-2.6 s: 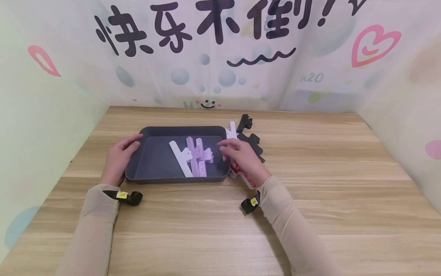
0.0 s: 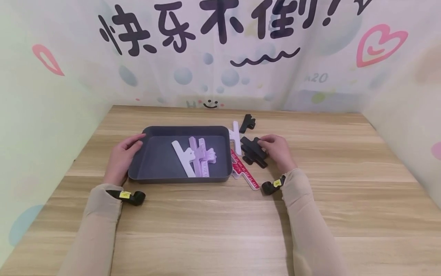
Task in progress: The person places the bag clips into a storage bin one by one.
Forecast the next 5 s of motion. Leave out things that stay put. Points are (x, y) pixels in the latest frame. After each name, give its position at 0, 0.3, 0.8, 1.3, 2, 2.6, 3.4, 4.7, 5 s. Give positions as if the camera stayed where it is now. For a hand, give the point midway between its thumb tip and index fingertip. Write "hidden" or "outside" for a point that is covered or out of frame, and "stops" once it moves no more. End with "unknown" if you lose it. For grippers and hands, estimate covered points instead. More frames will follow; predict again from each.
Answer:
black bag clip: (254, 146) (256, 145) (257, 143) (259, 141) (262, 135) (264, 134) (259, 131) (229, 136) (225, 137)
right hand: (258, 140) (262, 139) (263, 135) (264, 133) (268, 131) (269, 136) (264, 131) (236, 135) (231, 136)

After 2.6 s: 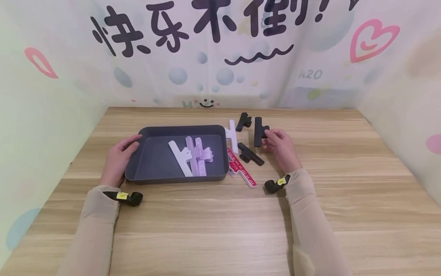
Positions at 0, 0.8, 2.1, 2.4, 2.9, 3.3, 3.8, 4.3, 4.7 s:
black bag clip: (260, 132) (255, 129) (225, 134) (221, 136) (213, 139) (210, 140) (210, 141) (211, 144) (209, 147)
right hand: (265, 133) (260, 129) (231, 134) (227, 135) (219, 140) (216, 139) stops

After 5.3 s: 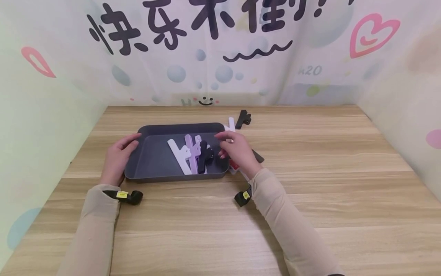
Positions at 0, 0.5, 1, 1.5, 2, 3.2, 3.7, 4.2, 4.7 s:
black bag clip: (258, 156) (258, 156) (258, 156) (258, 156) (258, 156) (250, 151) (252, 151) (252, 149) (248, 144)
right hand: (217, 141) (217, 139) (230, 132) (240, 133) (240, 143) (240, 154) (244, 148) (250, 143) (252, 139)

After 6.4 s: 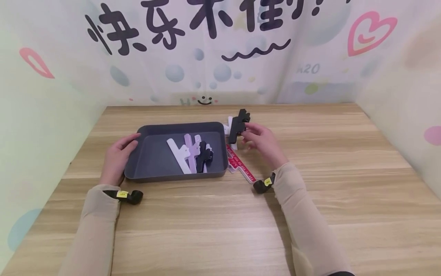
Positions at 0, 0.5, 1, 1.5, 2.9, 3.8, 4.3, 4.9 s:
black bag clip: (236, 130) (222, 132) (212, 139) (212, 139) (209, 143) (209, 141) stops
right hand: (241, 128) (227, 131) (217, 137) (217, 139) (215, 140) (215, 145) (224, 139) (229, 153)

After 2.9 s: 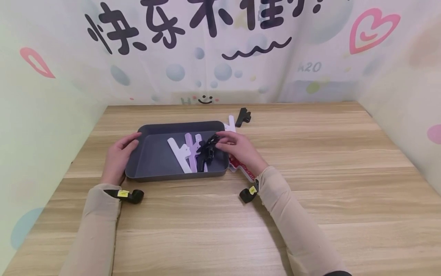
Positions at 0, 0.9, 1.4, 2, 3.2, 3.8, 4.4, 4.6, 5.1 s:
long red and white bag clip: (238, 164) (238, 164) (238, 164) (238, 164) (240, 163) (240, 163) (238, 160) (232, 160) (236, 154)
right hand: (215, 139) (215, 144) (224, 138) (230, 153) (231, 161) (233, 159) (236, 156) (235, 155) (239, 148)

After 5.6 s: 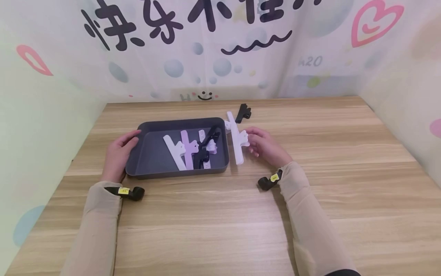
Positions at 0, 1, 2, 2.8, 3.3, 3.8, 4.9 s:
long red and white bag clip: (238, 143) (218, 132) (193, 130) (182, 138) (181, 141) (178, 145) (152, 152)
right hand: (243, 137) (225, 128) (198, 128) (187, 132) (184, 137) stops

